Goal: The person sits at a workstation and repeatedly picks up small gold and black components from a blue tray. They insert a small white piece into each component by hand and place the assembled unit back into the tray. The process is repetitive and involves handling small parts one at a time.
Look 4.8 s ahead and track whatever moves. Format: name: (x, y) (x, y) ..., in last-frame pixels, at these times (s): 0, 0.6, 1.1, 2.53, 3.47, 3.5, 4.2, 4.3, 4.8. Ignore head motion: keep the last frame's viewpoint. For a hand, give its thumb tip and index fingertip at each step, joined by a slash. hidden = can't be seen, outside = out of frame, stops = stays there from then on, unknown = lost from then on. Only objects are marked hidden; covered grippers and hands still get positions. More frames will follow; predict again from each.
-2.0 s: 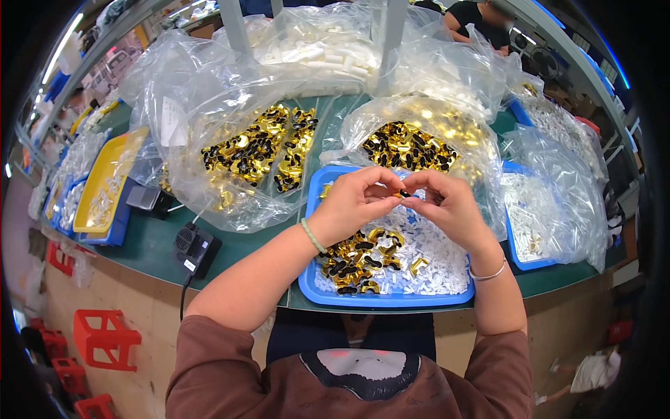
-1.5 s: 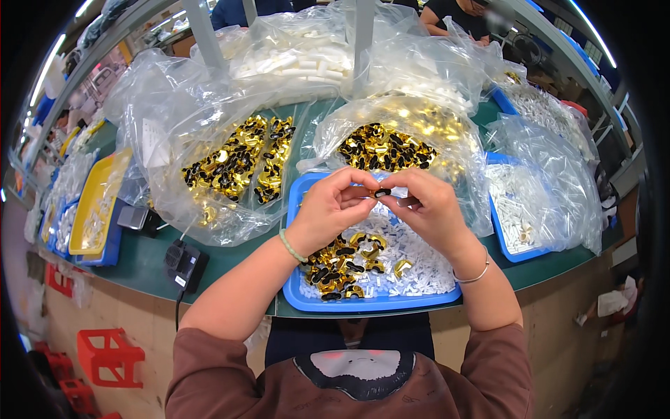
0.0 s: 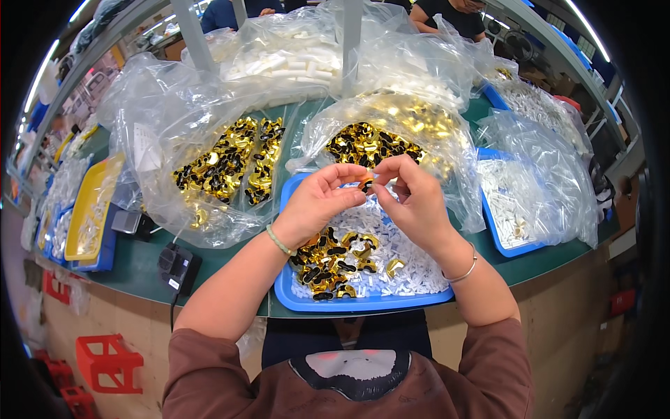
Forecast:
gold and black curved component: (365, 184) (365, 185) (365, 185) (362, 194) (355, 197) stops
left hand: (361, 195)/(365, 172) (362, 197)/(365, 176) (362, 196)/(364, 175) (356, 194)/(361, 182) (353, 192)/(363, 189) stops
right hand: (379, 188)/(382, 172) (374, 192)/(380, 175) (375, 192)/(382, 178) (369, 202)/(367, 189) (372, 209)/(365, 193) (373, 208)/(366, 191) (372, 202)/(371, 191) (371, 202)/(371, 191) (372, 208)/(370, 196)

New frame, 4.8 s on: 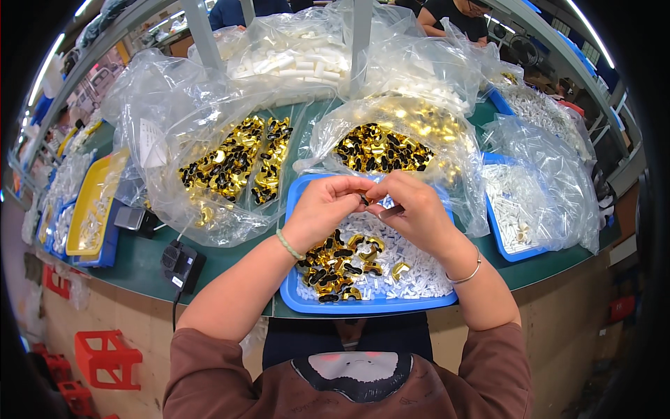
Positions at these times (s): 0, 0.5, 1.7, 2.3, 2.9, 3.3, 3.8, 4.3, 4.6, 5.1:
gold and black curved component: (364, 199) (365, 201) (358, 182) (357, 182) (359, 184) (359, 185) (361, 184) (358, 183) (351, 175) (360, 180)
metal tweezers: hidden hidden (437, 182) (423, 178) (408, 175) (404, 179) (402, 187) (407, 183) (430, 168) hidden
left hand: (360, 197)/(374, 189) (363, 199)/(376, 193) (359, 191)/(368, 177) (358, 193)/(364, 173) (360, 195)/(367, 178) (361, 195)/(369, 180) (361, 194)/(368, 178) (360, 193)/(364, 176) (356, 183)/(359, 168) (365, 191)/(368, 176)
right hand: (378, 210)/(377, 198) (375, 209)/(378, 200) (407, 169)/(399, 176) (392, 223)/(394, 215) (413, 169)/(409, 166) (402, 179)/(399, 174) (395, 187)/(397, 180) (406, 180)/(404, 176) (422, 169)/(416, 161) (400, 229)/(403, 224)

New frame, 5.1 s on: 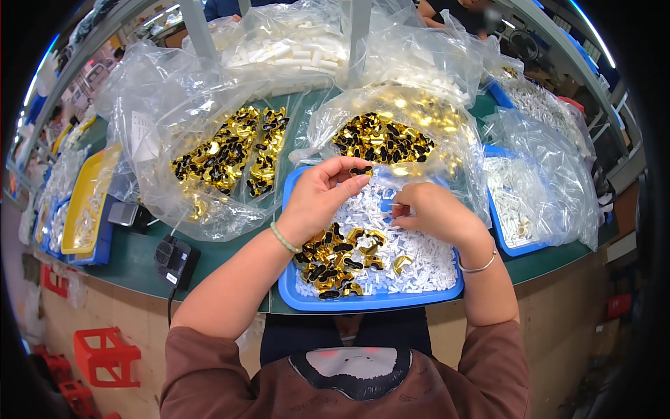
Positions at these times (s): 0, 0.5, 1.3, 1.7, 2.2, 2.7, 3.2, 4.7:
gold and black curved component: (360, 171) (362, 170) (363, 176) (370, 181) (371, 182) (371, 182) (369, 180) hidden
left hand: (365, 182)/(369, 167) (361, 174)/(366, 160) (359, 174)/(368, 168) (365, 181)/(373, 171) (368, 185)/(369, 175) (369, 186)/(367, 174) (369, 188)/(365, 174) (333, 207)/(335, 196)
right hand: (400, 222)/(403, 216) (401, 205)/(397, 197) (393, 207)/(394, 200) (390, 182)/(385, 174) (391, 184)/(391, 177) (390, 185)/(393, 181) (390, 187)/(390, 185) (381, 215)/(377, 207)

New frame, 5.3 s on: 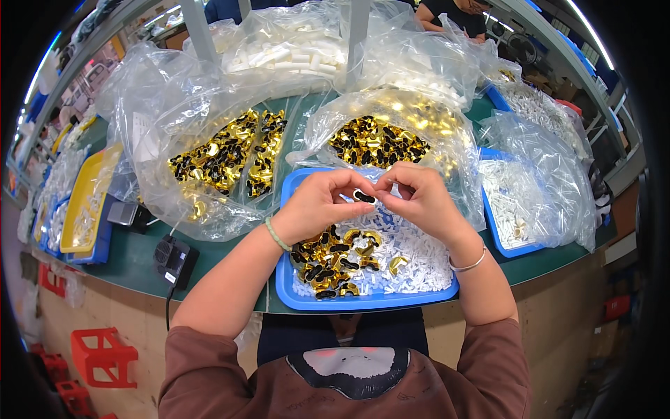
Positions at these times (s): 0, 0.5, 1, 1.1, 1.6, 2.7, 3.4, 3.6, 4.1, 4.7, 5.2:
gold and black curved component: (363, 196) (366, 189) (363, 186) (364, 186) (363, 187) (363, 185) (347, 171) (344, 171) (346, 169) (348, 171) (348, 176)
metal tweezers: hidden hidden hidden hidden hidden hidden (418, 161) (394, 167) (390, 165) (387, 173) (404, 175)
left hand: (367, 209)/(369, 195) (366, 198)/(374, 183) (364, 199)/(370, 176) (365, 200)/(371, 175) (367, 198)/(373, 174) (357, 185)/(369, 175) (344, 171)/(353, 163) (342, 171)/(349, 161) (344, 170)/(350, 160) (345, 172)/(352, 161) (347, 174)/(356, 168)
right hand: (385, 196)/(383, 190) (382, 192)/(387, 189) (381, 194)/(385, 190) (380, 194)/(383, 189) (374, 193)/(380, 188) (376, 196)/(369, 179) (418, 150)/(414, 155) (396, 167)/(398, 158) (392, 168)/(394, 159) (382, 178)/(389, 168) (399, 176)/(408, 167)

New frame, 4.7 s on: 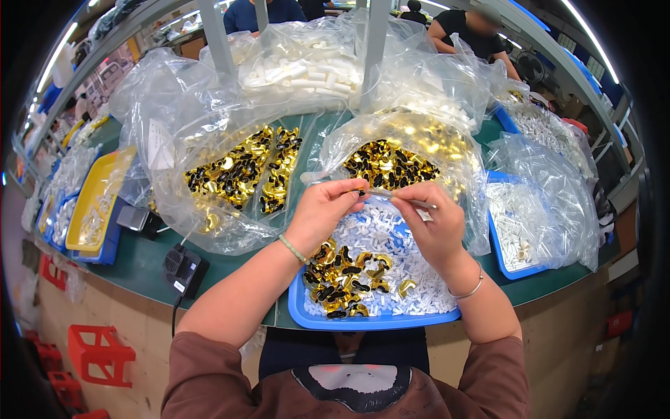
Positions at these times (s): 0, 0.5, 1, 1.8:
metal tweezers: (401, 198) (418, 201) (435, 212) (437, 199)
left hand: (358, 194)/(365, 183) (361, 196)/(370, 190) (362, 198)/(375, 196) (361, 197)/(374, 190)
right hand: (395, 202)/(403, 193) (412, 202)/(422, 194) (419, 206)/(411, 198) (452, 179)/(431, 180)

